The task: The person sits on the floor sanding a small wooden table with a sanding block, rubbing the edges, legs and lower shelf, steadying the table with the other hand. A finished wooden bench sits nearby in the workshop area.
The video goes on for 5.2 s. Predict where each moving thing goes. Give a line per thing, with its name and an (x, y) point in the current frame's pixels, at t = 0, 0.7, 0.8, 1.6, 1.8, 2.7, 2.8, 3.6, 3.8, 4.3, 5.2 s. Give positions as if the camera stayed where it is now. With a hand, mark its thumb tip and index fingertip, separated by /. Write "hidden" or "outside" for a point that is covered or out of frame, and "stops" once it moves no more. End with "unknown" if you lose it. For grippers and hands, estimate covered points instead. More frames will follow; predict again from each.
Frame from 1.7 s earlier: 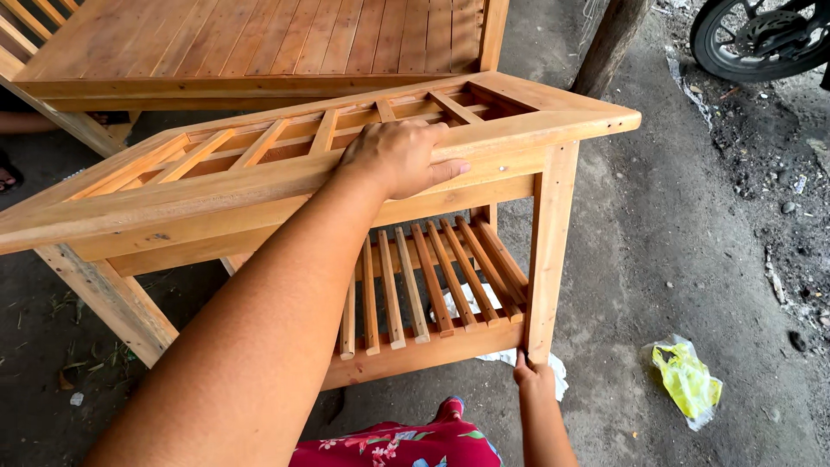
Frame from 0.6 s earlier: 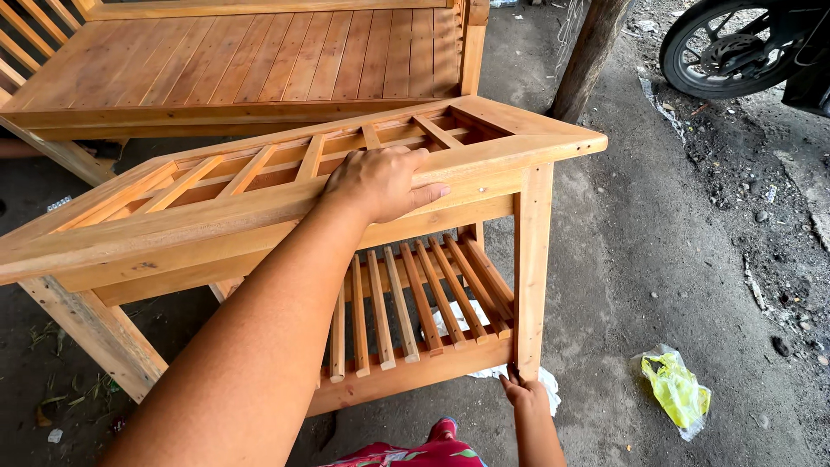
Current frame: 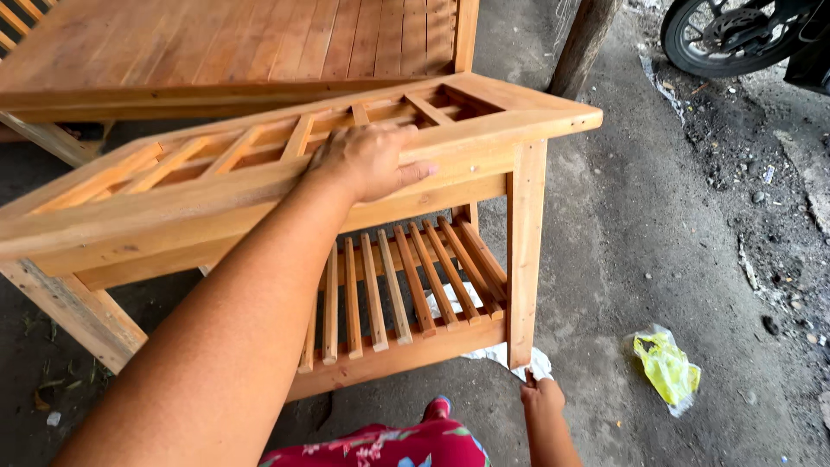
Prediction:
dark sanding block: (529, 376) (511, 369) (511, 364) (517, 343) (515, 337) (508, 336) (511, 335) (518, 330) (522, 317) (526, 348) (520, 300)
right hand: (543, 359)/(543, 350) (519, 357)/(510, 343) (516, 353)/(507, 340) (506, 339)/(525, 329) (511, 343)/(519, 336) (506, 329)/(522, 328) (509, 330)/(524, 329) (517, 328)/(529, 332) (521, 313)/(538, 319) (530, 338)/(537, 340) (511, 300)/(525, 304)

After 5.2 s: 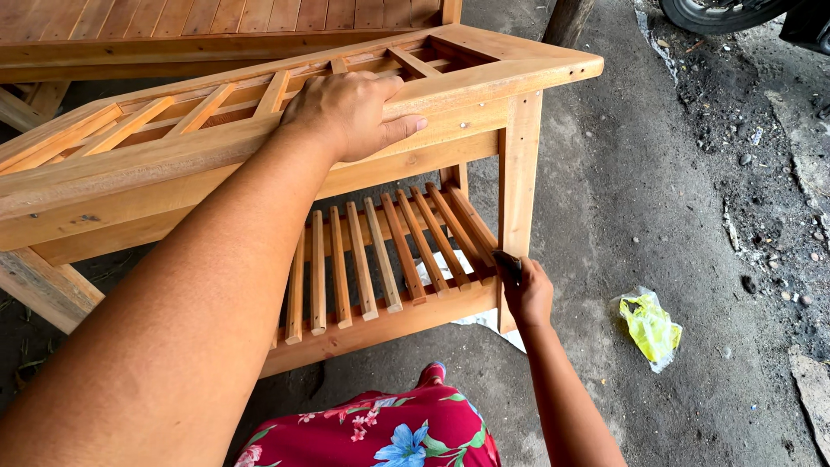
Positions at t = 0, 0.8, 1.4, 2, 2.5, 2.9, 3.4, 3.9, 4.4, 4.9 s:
dark sanding block: (508, 265) (500, 313) (494, 316) (500, 316) (509, 305) (504, 216) (506, 233) (509, 246) (506, 172) (506, 162)
right hand: (499, 265)/(513, 268) (493, 315)/(503, 311) (491, 318)/(502, 319) (493, 314)/(508, 320) (499, 305)/(506, 304) (496, 223)/(504, 222) (501, 235)/(504, 236) (503, 247)/(510, 247) (497, 180)/(501, 179) (500, 173)/(504, 173)

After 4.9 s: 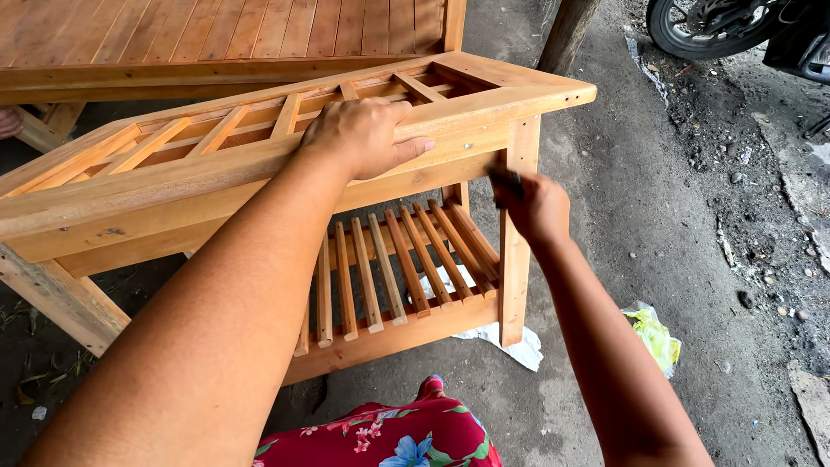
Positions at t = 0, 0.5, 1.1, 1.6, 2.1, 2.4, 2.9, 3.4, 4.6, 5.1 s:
dark sanding block: (504, 182) (505, 307) (492, 181) (499, 242) (498, 262) (494, 184) (498, 245) (499, 299) stops
left hand: (429, 144)/(404, 117) (429, 145)/(399, 123) (418, 144)/(393, 115) (422, 145)/(394, 123) (426, 147)/(400, 124) (428, 147)/(398, 127) (424, 146)/(396, 124) (421, 145)/(392, 126) (413, 144)/(384, 123) (418, 145)/(391, 119)
right hand: (498, 192)/(502, 192) (496, 307)/(501, 310) (492, 195)/(511, 196) (492, 242)/(501, 244) (497, 266)/(505, 272) (497, 189)/(508, 199) (494, 241)/(509, 258) (493, 300)/(506, 308) stops

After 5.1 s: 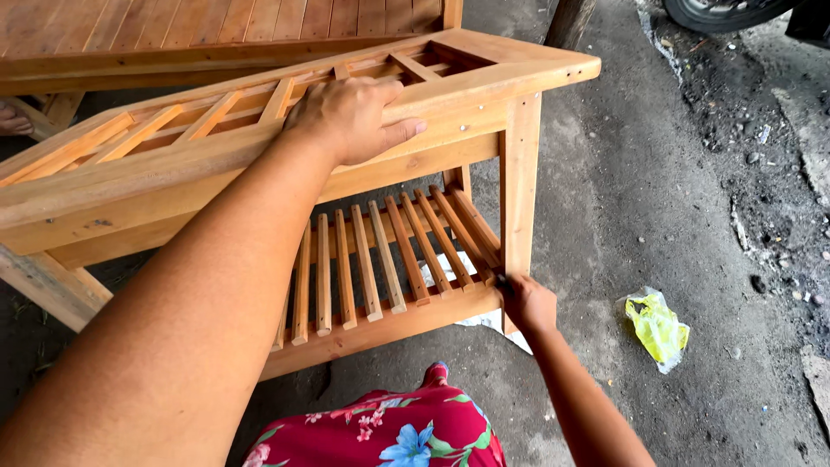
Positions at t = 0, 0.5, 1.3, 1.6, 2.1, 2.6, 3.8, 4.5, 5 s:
dark sanding block: (503, 283) (502, 286) (501, 286) (524, 163) (533, 245) (517, 184) (518, 172) (530, 194) hidden
right hand: (499, 287)/(509, 289) (498, 289)/(512, 294) (499, 287)/(509, 283) (519, 172)/(534, 181) (525, 241)/(532, 237) (495, 198)/(525, 177) (512, 170)/(514, 168) (523, 196)/(530, 191) (516, 286)/(536, 290)

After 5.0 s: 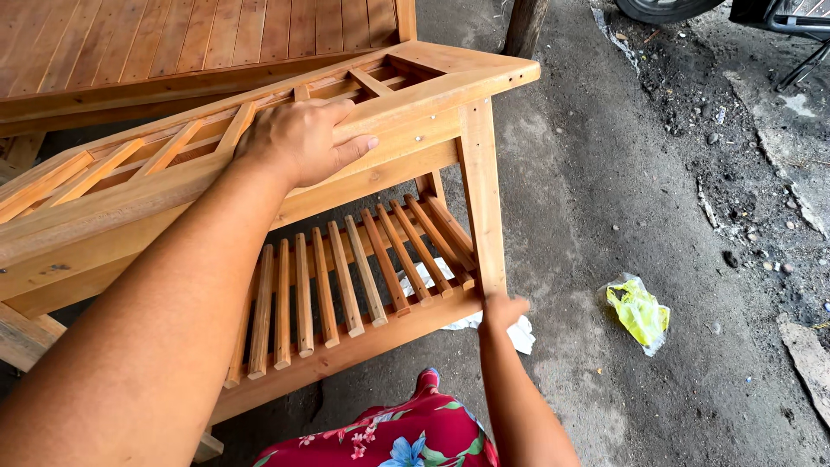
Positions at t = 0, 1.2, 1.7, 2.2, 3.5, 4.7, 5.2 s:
dark sanding block: hidden (495, 308) (497, 308) (498, 147) (484, 142) (495, 168) (506, 223)
left hand: (372, 142)/(350, 108) (356, 143)/(333, 103) (359, 145)/(335, 105) (369, 146)/(347, 110) (379, 145)/(354, 112) stops
right hand: (501, 287)/(520, 288) (492, 302)/(505, 298) (495, 300)/(504, 295) (490, 150)/(499, 141) (473, 128)/(477, 139) (489, 158)/(487, 159) (499, 216)/(499, 215)

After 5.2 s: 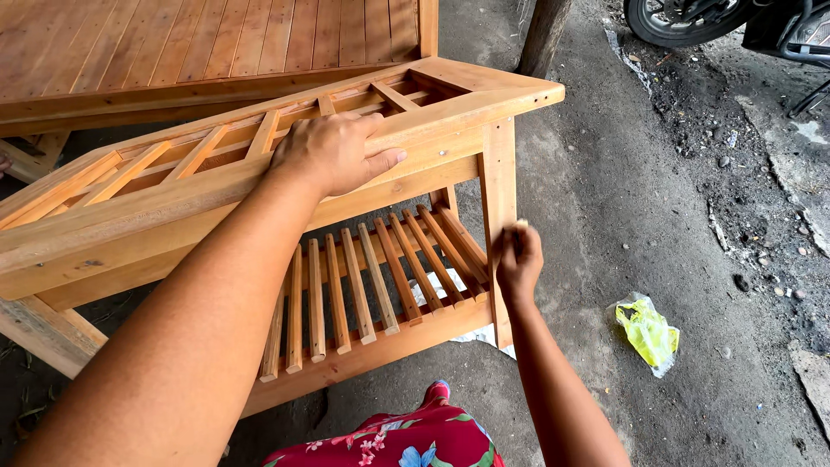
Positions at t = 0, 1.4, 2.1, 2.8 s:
dark sanding block: (516, 236) (517, 247) (515, 233) (511, 284)
left hand: (402, 155)/(377, 122) (399, 158)/(375, 127) (388, 155)/(368, 119) (380, 155)/(361, 116)
right hand: (509, 229)/(510, 227) (515, 243)/(515, 245) (510, 231)/(521, 226) (508, 279)/(516, 277)

